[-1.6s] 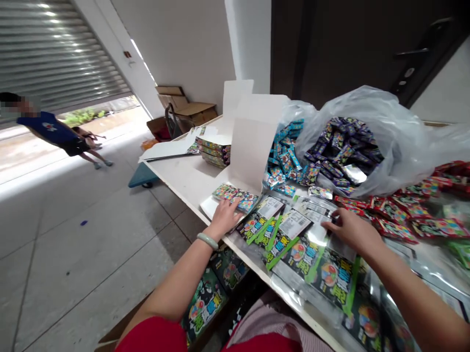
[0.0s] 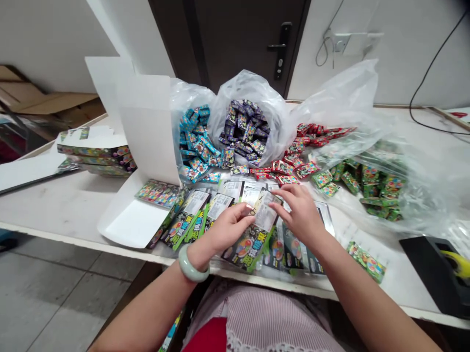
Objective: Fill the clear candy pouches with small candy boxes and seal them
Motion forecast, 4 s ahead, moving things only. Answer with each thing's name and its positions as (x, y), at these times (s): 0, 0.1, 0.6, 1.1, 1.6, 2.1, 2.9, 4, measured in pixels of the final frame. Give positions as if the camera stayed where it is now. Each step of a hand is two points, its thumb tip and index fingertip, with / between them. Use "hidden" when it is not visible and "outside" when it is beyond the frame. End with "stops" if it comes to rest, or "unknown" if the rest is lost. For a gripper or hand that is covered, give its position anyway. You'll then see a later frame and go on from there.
clear pouch with black and green printed card: (253, 233) (252, 231) (260, 209) (265, 208) (252, 209) (266, 212) (274, 252) (266, 268)
left hand: (255, 218)/(254, 220) (250, 216)/(249, 221) (252, 213)/(257, 205) (247, 208)/(257, 204) (253, 194)/(252, 192) (256, 221)/(256, 215) (258, 225)/(258, 205) (266, 227)/(263, 229)
right hand: (272, 202)/(272, 194) (271, 205)/(272, 202) (268, 213)/(259, 213) (271, 202)/(260, 207) (271, 210)/(267, 208) (276, 212)/(276, 214) (290, 233)/(298, 206) (279, 229)/(280, 232)

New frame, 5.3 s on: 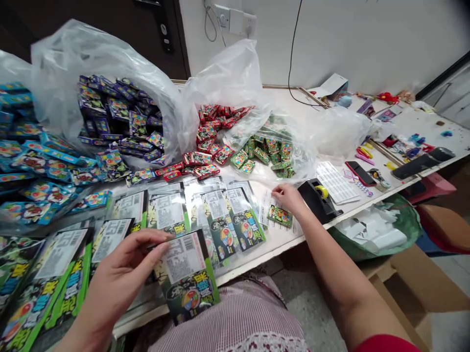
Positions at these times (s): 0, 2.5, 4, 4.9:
clear pouch with black and green printed card: (187, 276) (151, 237) (141, 237) (155, 245)
small green candy box: hidden (257, 160) (183, 227) (184, 228)
left hand: (168, 243)/(164, 241) (107, 251)/(101, 238) (141, 263)/(130, 213) (153, 276)/(141, 225)
right hand: (274, 193)/(273, 194) (258, 169)/(251, 166) (203, 247)/(174, 218) (190, 256)/(168, 215)

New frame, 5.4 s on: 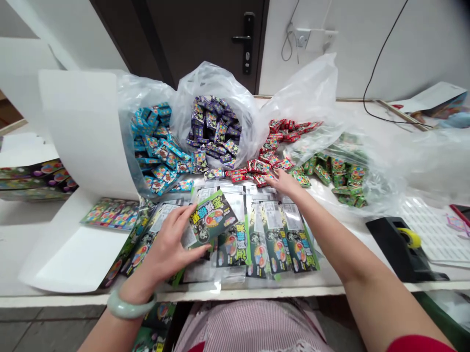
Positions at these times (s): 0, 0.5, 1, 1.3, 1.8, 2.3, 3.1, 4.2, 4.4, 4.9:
clear pouch with black and green printed card: (208, 221) (200, 217) (216, 231) (215, 229) (220, 234) (206, 226) (177, 227) (193, 224) (201, 227) (206, 232)
small red candy box: (264, 180) (266, 190) (246, 222) (245, 213) (244, 228) hidden hidden hidden hidden hidden
small purple candy box: hidden hidden hidden hidden hidden hidden (227, 167) (244, 188) (235, 204) (233, 222)
left hand: (206, 240)/(198, 204) (201, 238)/(190, 202) (210, 253)/(206, 212) (211, 255)/(203, 212) (214, 257)/(208, 215) (204, 250)/(191, 210) (177, 248)/(158, 213) (191, 248)/(178, 210) (196, 250)/(185, 209) (200, 258)/(195, 213)
right hand: (264, 178)/(272, 173) (270, 184)/(268, 177) (247, 205)/(243, 202) (251, 196)/(250, 193) (242, 211)/(237, 211) (232, 209)/(226, 216) (230, 154)/(230, 162) (241, 199)/(245, 177) (243, 220)/(231, 193) (239, 239)/(220, 208)

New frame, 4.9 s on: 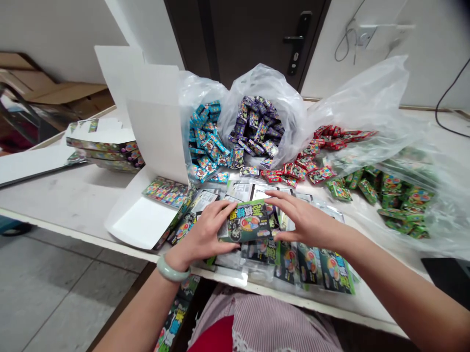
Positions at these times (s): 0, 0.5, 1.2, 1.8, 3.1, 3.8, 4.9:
clear pouch with black and green printed card: (246, 222) (227, 222) (212, 221) (214, 217) (253, 231) (286, 266) hidden
small blue candy box: hidden hidden (224, 171) (282, 205) (281, 227) (284, 223) hidden
left hand: (236, 245)/(239, 204) (224, 248)/(216, 203) (210, 247)/(198, 204) (213, 235)/(206, 200) (242, 255)/(244, 210) (269, 256)/(258, 219) unknown
right hand: (276, 236)/(264, 203) (256, 174)/(248, 173) (227, 176)/(225, 167) (291, 195)/(287, 201) (280, 255)/(267, 210) (302, 233)/(312, 215) unknown

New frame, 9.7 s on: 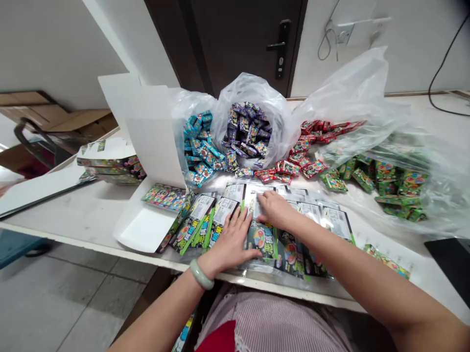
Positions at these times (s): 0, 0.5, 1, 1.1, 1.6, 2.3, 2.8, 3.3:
clear pouch with black and green printed card: (263, 232) (265, 233) (266, 210) (270, 214) (261, 214) (277, 259) (279, 282) (276, 284)
left hand: (259, 255)/(254, 215) (261, 262)/(256, 216) (254, 215)/(260, 203) (258, 219)/(263, 201) (254, 212)/(250, 206) (267, 231)/(263, 207) (266, 224)/(266, 210) (272, 227)/(268, 229)
right hand: (257, 220)/(257, 198) (262, 206)/(264, 198) (276, 212)/(271, 214) (278, 211)/(272, 214) (275, 227)/(278, 214) (295, 234)/(299, 211) (298, 229)/(296, 216) (286, 230)/(288, 233)

